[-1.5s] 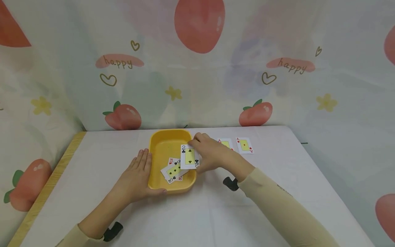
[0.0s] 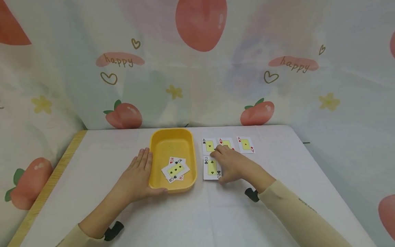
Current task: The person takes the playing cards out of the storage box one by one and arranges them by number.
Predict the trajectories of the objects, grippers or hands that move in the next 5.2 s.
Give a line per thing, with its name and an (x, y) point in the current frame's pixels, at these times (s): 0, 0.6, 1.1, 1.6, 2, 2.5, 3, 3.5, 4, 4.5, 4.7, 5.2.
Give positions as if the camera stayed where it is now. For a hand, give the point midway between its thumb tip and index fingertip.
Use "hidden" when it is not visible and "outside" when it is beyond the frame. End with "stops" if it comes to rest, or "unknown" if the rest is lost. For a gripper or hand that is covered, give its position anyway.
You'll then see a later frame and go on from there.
three of spades playing card: (176, 170) (176, 170) (176, 170) (176, 170) (176, 170) (176, 170) (171, 171) (170, 170) (170, 168) (170, 164) (169, 167) (168, 167)
right hand: (221, 166) (221, 167) (222, 166) (220, 163) (210, 156) (185, 160) (180, 172) (177, 169) (179, 168) (177, 166) stops

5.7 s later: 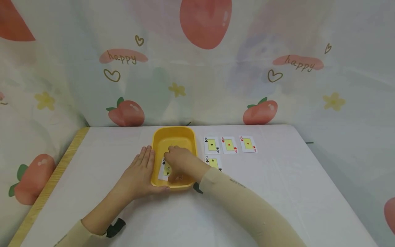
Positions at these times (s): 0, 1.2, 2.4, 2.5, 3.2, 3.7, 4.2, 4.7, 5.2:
three of spades playing card: (169, 169) (171, 162) (172, 164) (172, 163) (175, 158) (183, 156) (201, 159) (215, 172) (218, 184)
right hand: (175, 169) (177, 162) (176, 163) (176, 162) (178, 158) (187, 156) (205, 159) (220, 170) (223, 182)

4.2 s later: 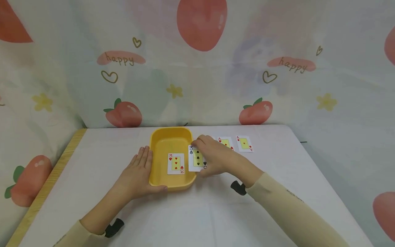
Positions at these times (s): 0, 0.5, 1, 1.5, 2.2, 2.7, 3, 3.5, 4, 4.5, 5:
three of spades playing card: (198, 158) (212, 170) (214, 182) (216, 179) (216, 184) (215, 188) stops
right hand: (202, 158) (217, 169) (220, 181) (221, 179) (221, 181) (219, 168) (207, 160) (183, 162) stops

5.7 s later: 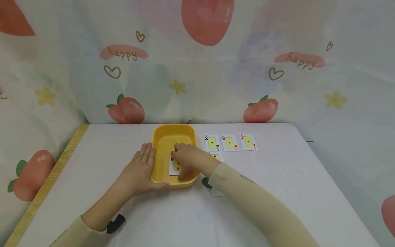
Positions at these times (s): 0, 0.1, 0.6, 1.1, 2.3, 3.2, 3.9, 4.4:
three of hearts playing card: (177, 164) (177, 164) (176, 167) (176, 167) (187, 153) (217, 157) (233, 167) (238, 175)
right hand: (183, 166) (183, 166) (180, 164) (179, 169) (192, 153) (222, 157) (236, 167) (242, 175)

